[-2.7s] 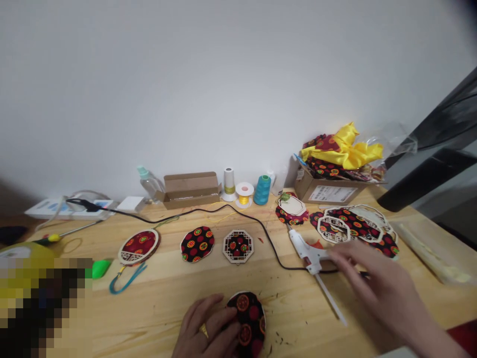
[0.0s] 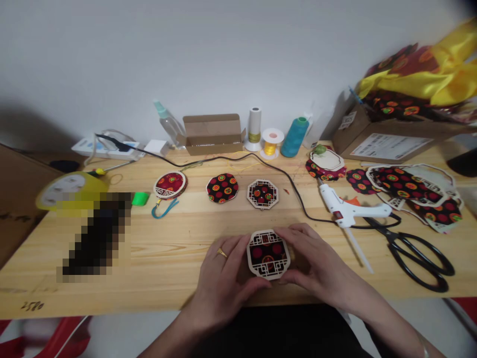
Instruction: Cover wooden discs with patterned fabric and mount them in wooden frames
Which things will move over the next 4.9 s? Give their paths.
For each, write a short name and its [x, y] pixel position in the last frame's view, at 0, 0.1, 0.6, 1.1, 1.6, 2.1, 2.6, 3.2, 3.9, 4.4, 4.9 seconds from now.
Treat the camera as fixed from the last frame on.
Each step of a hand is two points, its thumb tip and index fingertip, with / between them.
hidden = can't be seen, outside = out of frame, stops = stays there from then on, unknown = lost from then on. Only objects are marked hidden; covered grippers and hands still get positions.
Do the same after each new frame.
left hand: [266, 280]/[253, 237] [266, 280]/[253, 237] [265, 277]/[253, 236] [265, 277]/[253, 237] [264, 275]/[254, 238] [261, 273]/[252, 236] [265, 274]/[256, 234] [265, 271]/[265, 235] [268, 273]/[265, 234] [265, 270]/[266, 231] [272, 275]/[267, 230]
right hand: [284, 273]/[274, 231] [284, 273]/[274, 231] [284, 274]/[273, 232] [283, 272]/[273, 233] [282, 272]/[273, 232] [282, 272]/[273, 233] [283, 272]/[273, 235] [290, 248]/[273, 222] [278, 241]/[266, 209] [276, 284]/[269, 231] [284, 266]/[270, 231]

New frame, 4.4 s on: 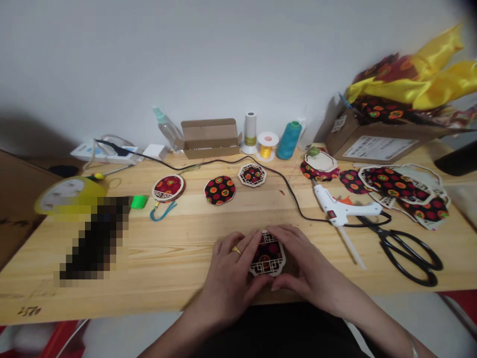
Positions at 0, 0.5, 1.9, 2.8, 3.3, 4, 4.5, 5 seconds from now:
octagonal wooden lattice frame: [267, 255] [267, 252] [268, 236] [267, 239] [264, 246] [264, 245] [250, 231] [264, 245]
black patterned fabric-covered disc: [267, 255] [267, 252] [268, 235] [267, 239] [264, 246] stops
left hand: [262, 270]/[263, 231] [269, 275]/[263, 230] [257, 253]/[257, 214] [261, 258]/[256, 216] [257, 272]/[251, 223] [258, 265]/[252, 223] [249, 250]/[231, 213] [258, 264]/[250, 222]
right hand: [272, 282]/[265, 231] [280, 265]/[266, 231] [280, 248]/[268, 217] [280, 250]/[267, 219] [279, 258]/[264, 226] [285, 252]/[280, 218] [289, 241]/[286, 224] [292, 239]/[284, 226]

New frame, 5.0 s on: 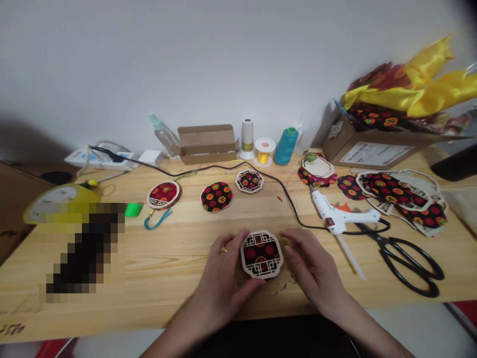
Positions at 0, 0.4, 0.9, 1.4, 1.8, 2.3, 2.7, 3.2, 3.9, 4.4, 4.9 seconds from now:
black patterned fabric-covered disc: [216, 197] [216, 197] [216, 197] [218, 196] [219, 196] [223, 198] [219, 197] [245, 182] [248, 179] stops
left hand: [255, 275]/[247, 231] [254, 275]/[248, 232] [247, 263]/[231, 214] [225, 207]/[207, 180] [227, 204]/[205, 178] [202, 183]/[236, 197] [231, 205]/[207, 179] [252, 189]/[233, 163] [241, 233]/[247, 214] [260, 279]/[247, 234] [257, 273]/[250, 233]
right hand: [290, 248]/[282, 235] [276, 268]/[269, 242] [276, 275]/[272, 237] [278, 271]/[275, 238] [278, 269]/[275, 238] [278, 269]/[275, 238] [278, 268]/[274, 239] [278, 268]/[275, 239] [280, 256]/[277, 236] [275, 275]/[271, 235] [276, 271]/[273, 234]

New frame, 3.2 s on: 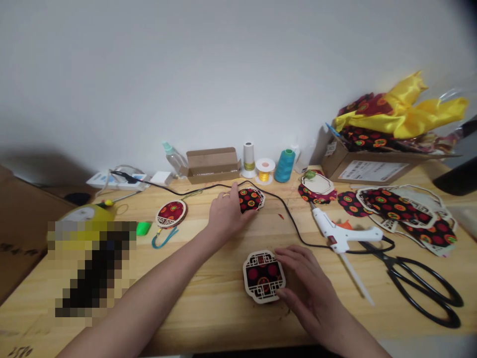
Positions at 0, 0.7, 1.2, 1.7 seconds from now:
left hand: [255, 207]/[236, 183] [244, 253]/[249, 233] [264, 302]/[250, 253] [261, 295]/[253, 252]
right hand: [282, 290]/[277, 258] [283, 277]/[279, 256] [279, 298]/[274, 254] [279, 293]/[275, 254]

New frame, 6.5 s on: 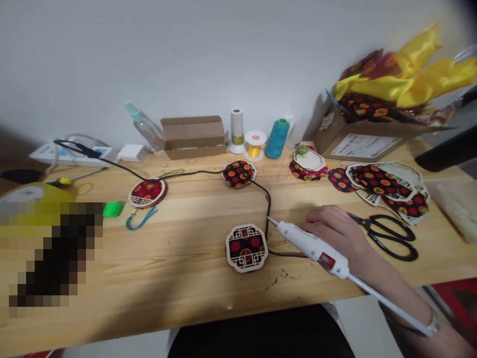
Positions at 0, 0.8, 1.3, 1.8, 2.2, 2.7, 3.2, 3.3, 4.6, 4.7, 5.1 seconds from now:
octagonal wooden lattice frame: [247, 248] [246, 249] [245, 249] [246, 248] [233, 261] [243, 286] [239, 284] [240, 284] [239, 281] [237, 280] [250, 281]
white hot glue gun: [315, 248] [334, 225] [312, 246] [307, 247] [308, 243] [304, 244] [292, 248] [293, 246] [293, 243] [295, 241] [358, 204]
right hand: [313, 236]/[304, 233] [340, 219]/[329, 209] [307, 243]/[303, 237] [295, 253]/[299, 247] [296, 252]/[298, 241] [290, 254]/[294, 241] [279, 263]/[288, 252] [279, 261]/[287, 250] [278, 256]/[293, 252] [280, 253]/[294, 250] [343, 210]/[354, 206]

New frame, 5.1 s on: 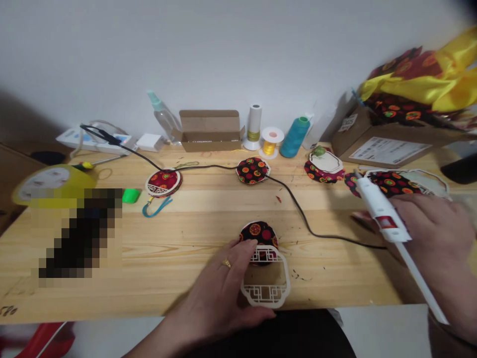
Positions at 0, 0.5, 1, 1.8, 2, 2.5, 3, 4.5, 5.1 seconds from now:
octagonal wooden lattice frame: [265, 276] [271, 280] [272, 281] [272, 280] [273, 282] [274, 295] stops
white hot glue gun: [380, 209] [331, 250] [318, 245] [317, 243] [320, 244] [308, 252] [290, 254] stops
left hand: [263, 310]/[259, 243] [262, 315]/[267, 243] [263, 315]/[265, 243] [267, 318]/[261, 245] [269, 320]/[263, 245] [272, 341]/[270, 263] [276, 341]/[272, 261] stops
right hand: [362, 215]/[375, 211] [312, 256]/[317, 244] [304, 253]/[320, 253] [302, 249]/[319, 250] [303, 249]/[319, 250] [290, 265]/[304, 253] [277, 271]/[286, 253] [272, 267]/[292, 257] [273, 268]/[294, 259]

